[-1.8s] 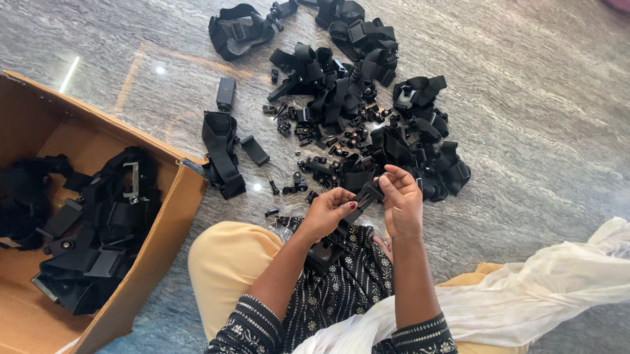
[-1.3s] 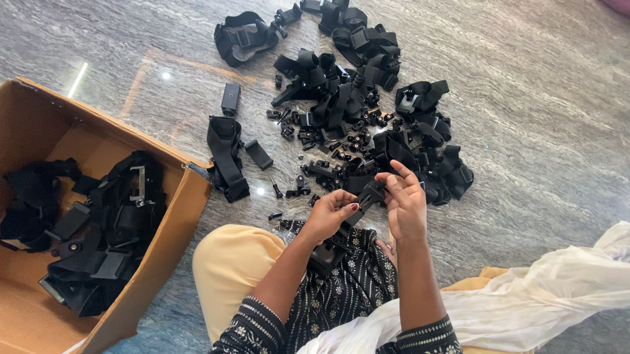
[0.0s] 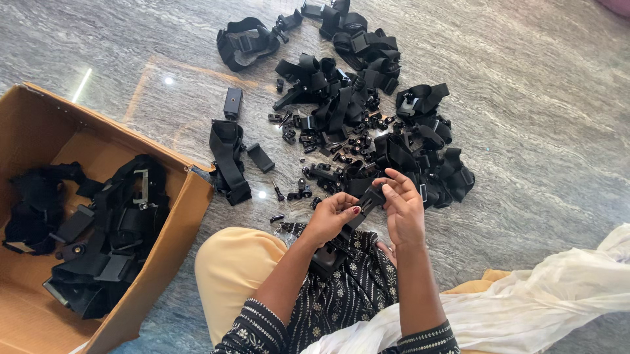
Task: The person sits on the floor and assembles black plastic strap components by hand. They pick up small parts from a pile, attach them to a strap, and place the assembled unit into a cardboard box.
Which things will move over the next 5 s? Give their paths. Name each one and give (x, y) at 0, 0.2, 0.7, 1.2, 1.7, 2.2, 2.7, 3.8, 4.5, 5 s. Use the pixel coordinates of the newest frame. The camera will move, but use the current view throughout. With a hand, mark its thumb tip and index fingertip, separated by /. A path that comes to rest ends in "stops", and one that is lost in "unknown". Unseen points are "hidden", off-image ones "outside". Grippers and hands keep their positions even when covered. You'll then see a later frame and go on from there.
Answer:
right hand: (386, 188)/(387, 173) (387, 183)/(391, 170) (389, 189)/(393, 170) (387, 189)/(393, 171) (383, 189)/(384, 178) (388, 189)/(385, 180) (381, 188)/(387, 175) (389, 188)/(391, 177) (387, 196)/(381, 190) (378, 195)/(377, 191)

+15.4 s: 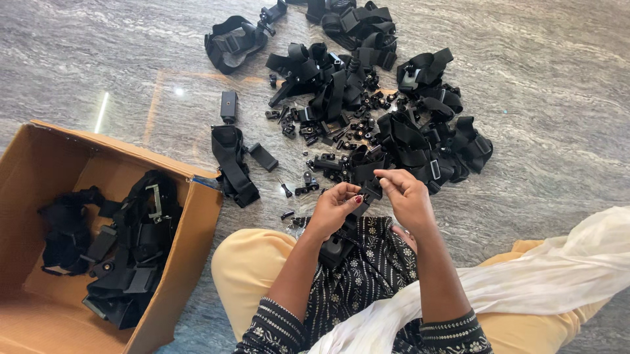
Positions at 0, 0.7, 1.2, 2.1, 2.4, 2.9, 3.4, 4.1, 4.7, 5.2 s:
right hand: (382, 180)/(377, 173) (380, 180)/(375, 172) (378, 184)/(380, 180) (373, 183)/(384, 185) (378, 183)/(377, 177) (378, 181)/(381, 171) (376, 183)/(376, 178) (375, 182)/(379, 179) (380, 184)/(375, 178) (376, 179)/(382, 177)

